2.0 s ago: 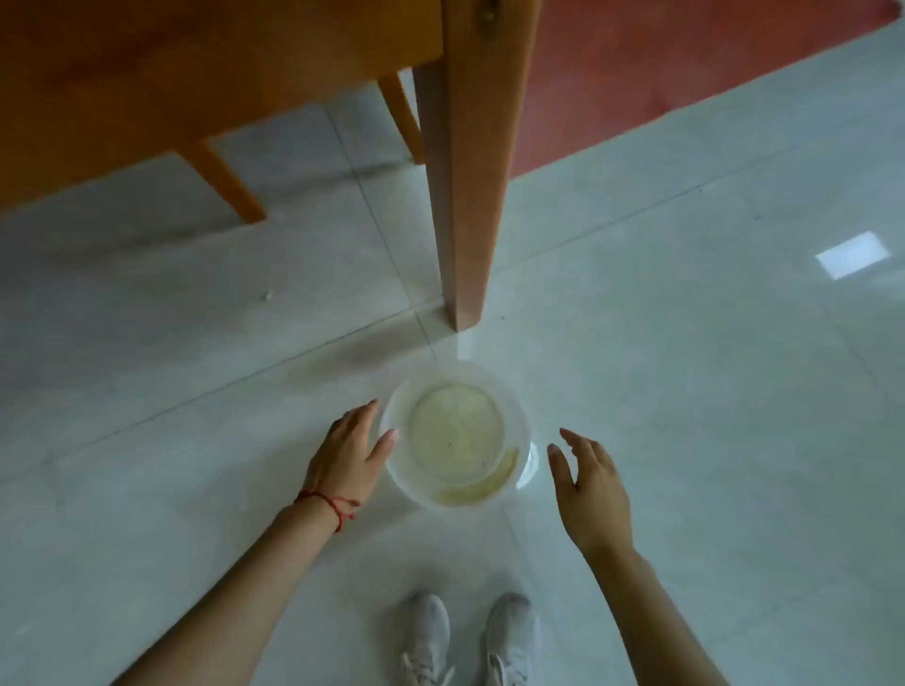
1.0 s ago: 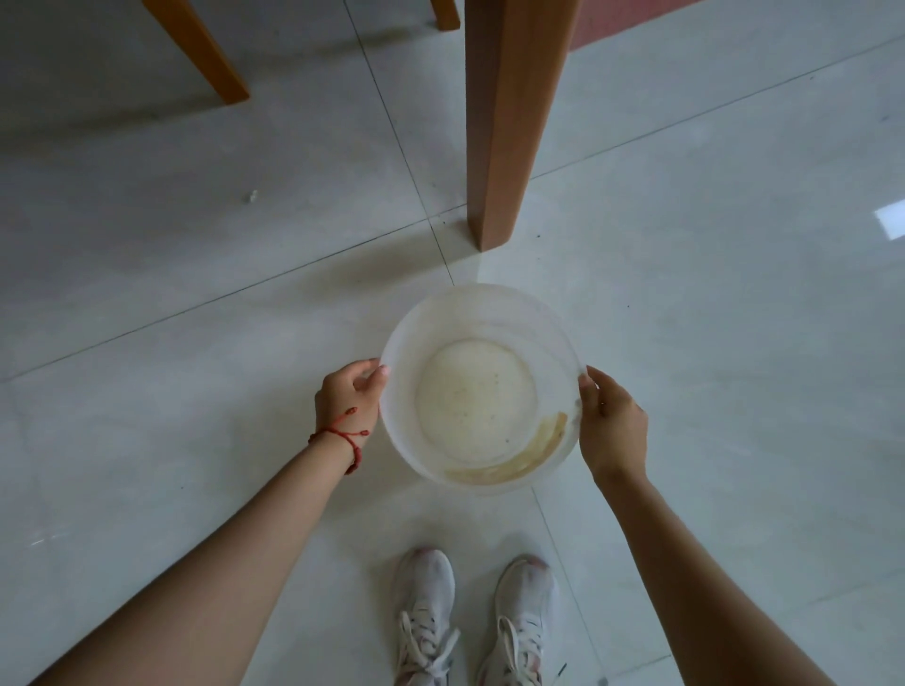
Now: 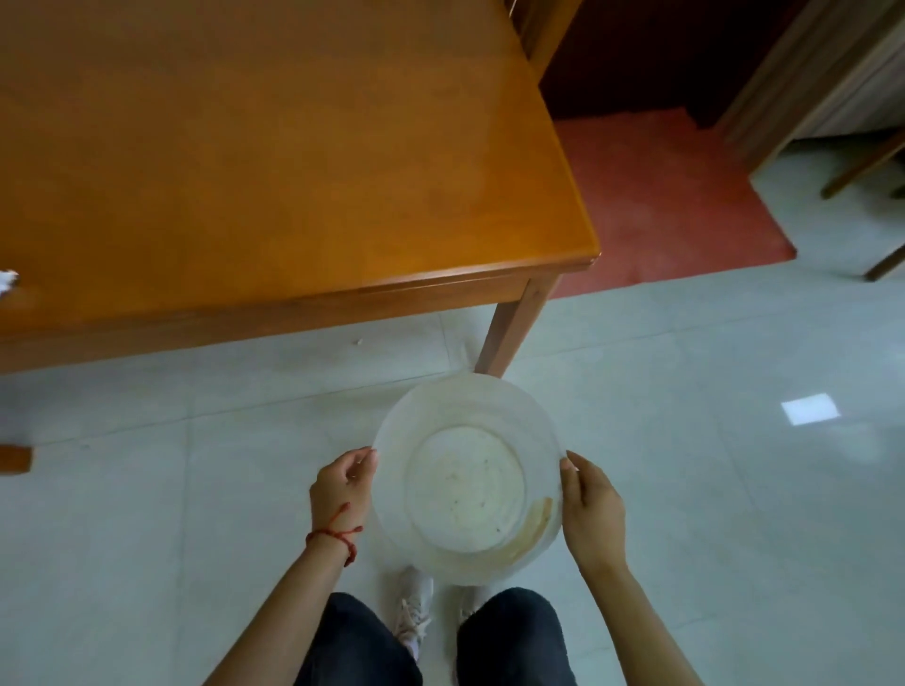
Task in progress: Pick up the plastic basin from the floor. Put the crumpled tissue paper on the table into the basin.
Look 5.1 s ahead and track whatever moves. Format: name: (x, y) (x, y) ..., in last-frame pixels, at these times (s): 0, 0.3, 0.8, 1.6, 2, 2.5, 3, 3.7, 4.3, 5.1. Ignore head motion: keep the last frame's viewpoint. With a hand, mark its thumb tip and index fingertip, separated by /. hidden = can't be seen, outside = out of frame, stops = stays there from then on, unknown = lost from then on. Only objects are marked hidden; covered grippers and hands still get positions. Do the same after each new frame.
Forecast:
translucent plastic basin: (468, 478) (440, 471) (268, 578) outside outside outside outside outside outside outside
small crumpled white tissue: (6, 281) (6, 281) (6, 281) (6, 281) (6, 281) (6, 281) (6, 281) (6, 281) outside outside
left hand: (373, 446)/(377, 456) (324, 459)/(332, 462) (121, 674)/(144, 655) outside outside outside outside outside outside outside
right hand: (566, 460)/(550, 455) (545, 425)/(527, 442) (362, 444)/(362, 477) outside/(5, 554) (8, 462)/(21, 463) (35, 425)/(31, 445) (50, 409)/(48, 423) (34, 301)/(70, 304) outside/(2, 270) outside

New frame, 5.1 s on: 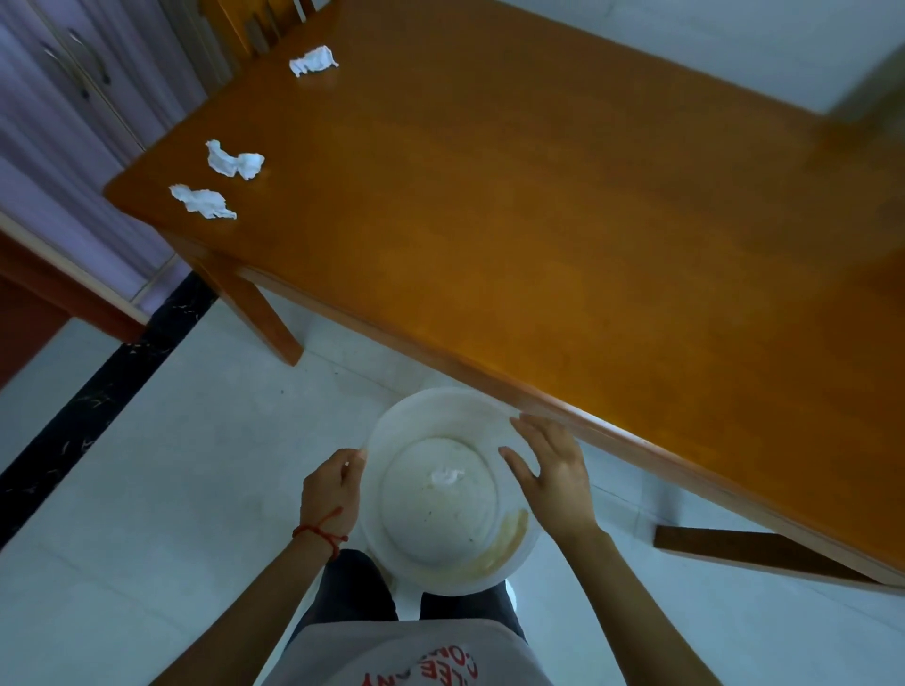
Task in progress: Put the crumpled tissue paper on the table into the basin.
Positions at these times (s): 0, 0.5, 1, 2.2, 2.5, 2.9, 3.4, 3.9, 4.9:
translucent plastic basin: (451, 491) (356, 512) (225, 601) outside outside outside outside (61, 291) (113, 282)
small crumpled white tissue: (447, 477) (361, 496) (223, 591) outside outside outside outside (64, 292) (120, 279)
left hand: (360, 449)/(367, 471) (237, 520)/(256, 536) outside outside outside outside outside (9, 233)/(6, 254) (55, 228)/(59, 249)
right hand: (503, 451)/(513, 424) (432, 438)/(423, 433) (270, 482)/(269, 474) outside outside outside (60, 304)/(75, 302) (146, 294)/(158, 295) (205, 220)/(230, 226)

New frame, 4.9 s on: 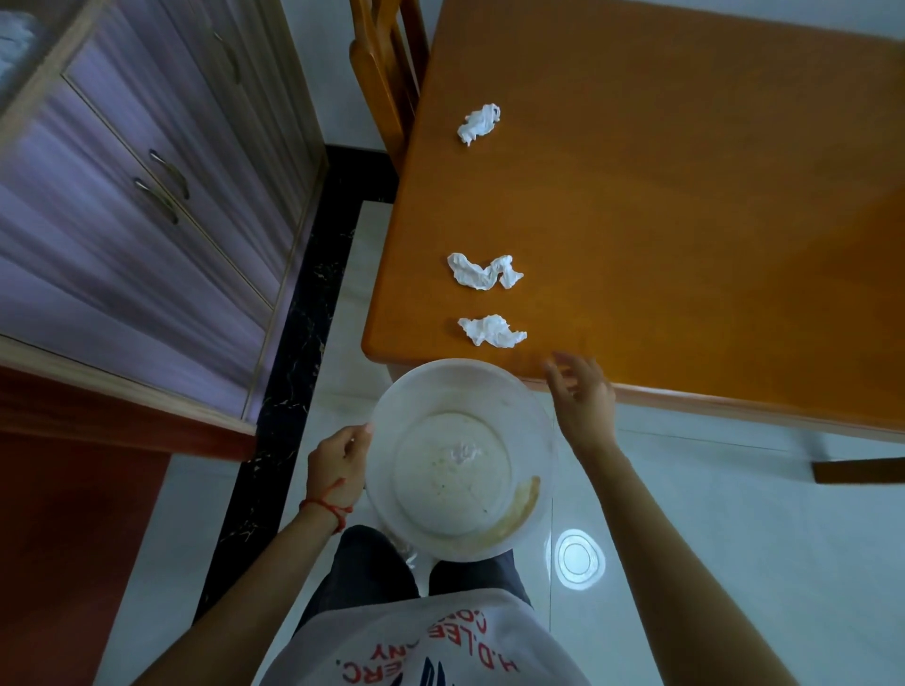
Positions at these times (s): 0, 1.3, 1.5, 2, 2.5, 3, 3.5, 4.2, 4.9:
translucent plastic basin: (460, 460) (460, 464) (451, 475) (382, 507) (264, 534) (161, 512) (202, 362) (267, 242) (298, 242)
small crumpled white tissue: (461, 453) (463, 456) (456, 464) (388, 488) (270, 513) (168, 496) (212, 351) (277, 238) (306, 239)
crumpled white tissue: (492, 331) (461, 403) (429, 468) (369, 504) (250, 534) (145, 512) (190, 362) (258, 240) (288, 238)
left hand: (367, 422)/(378, 443) (367, 431)/(379, 450) (357, 445)/(368, 466) (273, 520)/(292, 553) (141, 562)/(168, 579) (47, 496)/(45, 535) (104, 333)/(107, 362) (216, 194)/(195, 208) (257, 183)/(251, 202)
right hand: (544, 362)/(549, 355) (470, 409)/(473, 392) (467, 433)/(471, 404) (456, 441)/(454, 430) (347, 458)/(344, 452) (269, 468)/(271, 459) (296, 337)/(296, 334) (349, 253)/(349, 253) (376, 257)/(379, 255)

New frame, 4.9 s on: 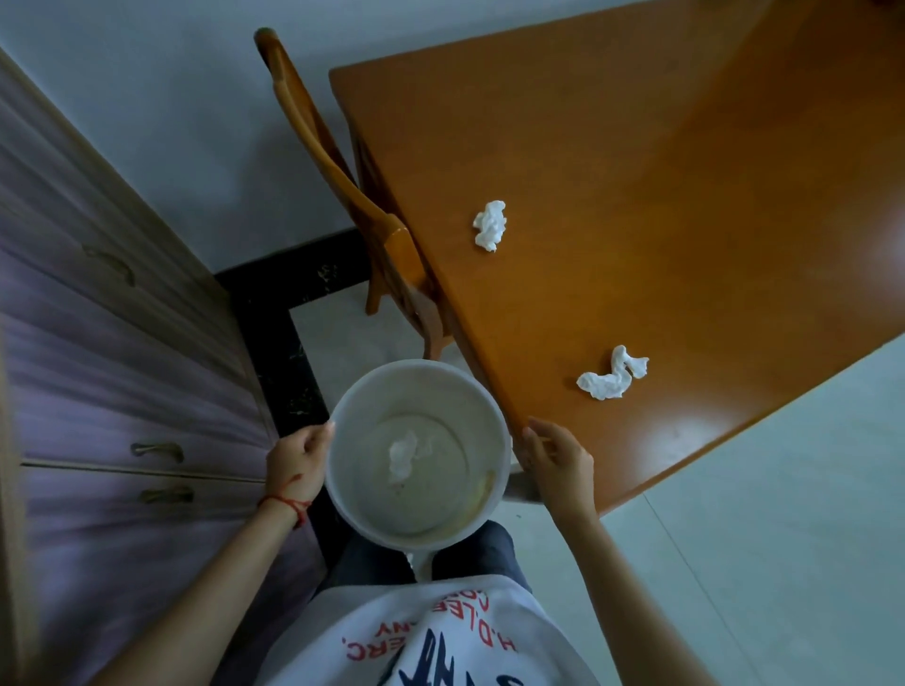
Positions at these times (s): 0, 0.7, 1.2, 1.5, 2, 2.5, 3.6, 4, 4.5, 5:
translucent plastic basin: (417, 455) (421, 452) (423, 455) (424, 458) (403, 461) (378, 450) (369, 363) (377, 364) (382, 367) (384, 375)
crumpled white tissue: (402, 457) (406, 452) (408, 457) (406, 462) (389, 471) (371, 462) (358, 370) (366, 370) (370, 374) (372, 380)
long twisted white tissue: (612, 376) (603, 382) (591, 384) (517, 392) (419, 452) (405, 444) (386, 364) (392, 361) (395, 364) (397, 371)
crumpled white tissue: (489, 225) (489, 225) (489, 225) (489, 225) (489, 225) (489, 225) (489, 225) (489, 225) (483, 226) (476, 259)
left hand: (332, 421)/(337, 445) (337, 418)/(341, 446) (337, 425)/(342, 453) (336, 431)/(341, 461) (306, 458)/(312, 494) (278, 458)/(292, 492) (283, 348)/(282, 378) (287, 354)/(294, 380) (292, 359)/(298, 390) (294, 364)/(306, 387)
right hand: (530, 430)/(522, 423) (585, 371)/(613, 348) (583, 379)/(587, 367) (503, 395)/(508, 374) (415, 443)/(419, 403) (457, 395)/(449, 385) (456, 331)/(454, 324) (483, 249)/(495, 232) (474, 234)/(479, 215) (474, 256)/(470, 252)

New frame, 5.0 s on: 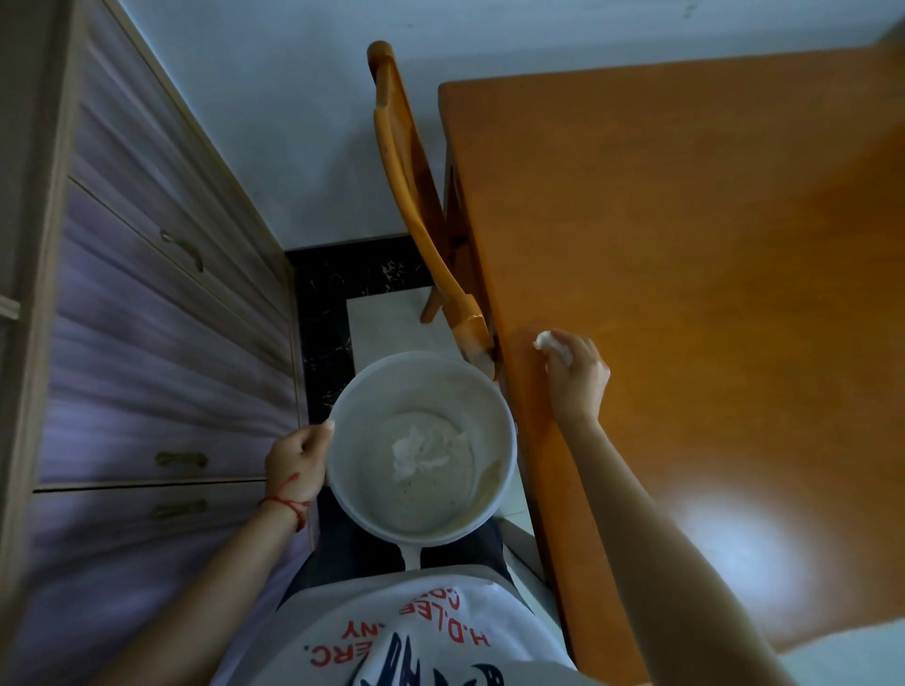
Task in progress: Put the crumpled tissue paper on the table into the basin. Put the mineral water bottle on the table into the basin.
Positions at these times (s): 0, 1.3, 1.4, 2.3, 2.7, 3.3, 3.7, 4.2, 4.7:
translucent plastic basin: (420, 450) (387, 522) (382, 544) outside outside outside outside outside outside
crumpled white tissue: (406, 453) (375, 532) (371, 554) outside outside outside outside outside outside
crumpled white tissue: (553, 347) (414, 513) (413, 537) hidden hidden hidden hidden hidden hidden
left hand: (329, 418)/(336, 445) (282, 514)/(291, 548) (278, 532)/(284, 567) outside outside outside outside outside outside
right hand: (551, 343)/(548, 335) (478, 481)/(479, 464) (477, 506)/(479, 486) outside outside outside outside outside outside

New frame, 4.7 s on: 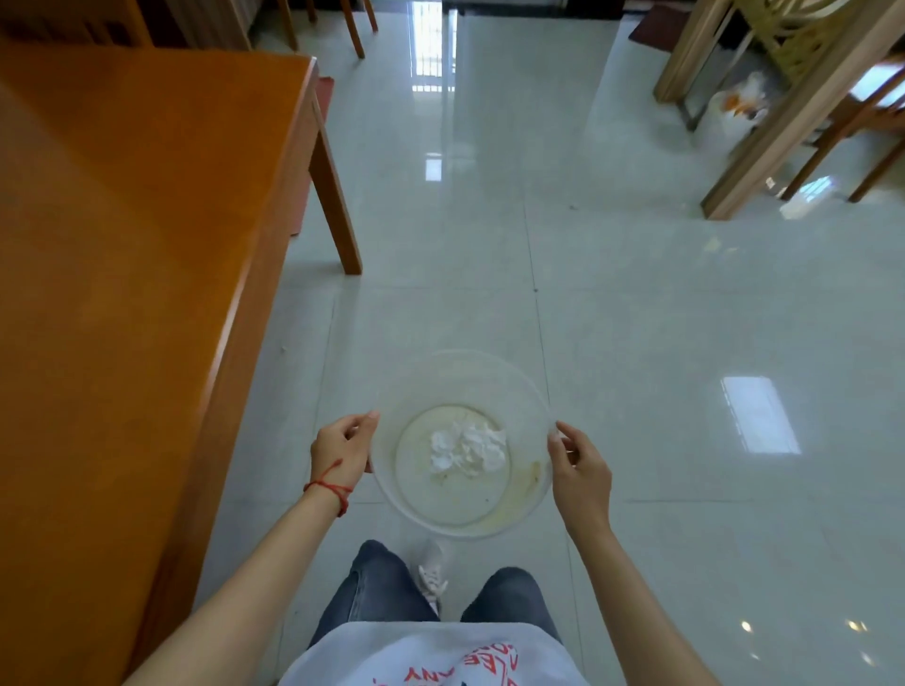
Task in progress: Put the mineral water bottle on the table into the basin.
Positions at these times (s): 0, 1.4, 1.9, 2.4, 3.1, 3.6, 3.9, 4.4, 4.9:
translucent plastic basin: (461, 443) (474, 85) (456, 30) outside outside outside outside outside outside
crumpled white tissue: (441, 450) (465, 89) (452, 33) (400, 1) outside outside outside outside outside
left hand: (375, 412)/(380, 425) (420, 73)/(425, 84) (407, 29)/(415, 37) outside/(368, 10) outside outside outside outside outside
right hand: (553, 430)/(550, 424) (527, 65)/(526, 73) (499, 7)/(497, 14) outside outside outside outside outside outside

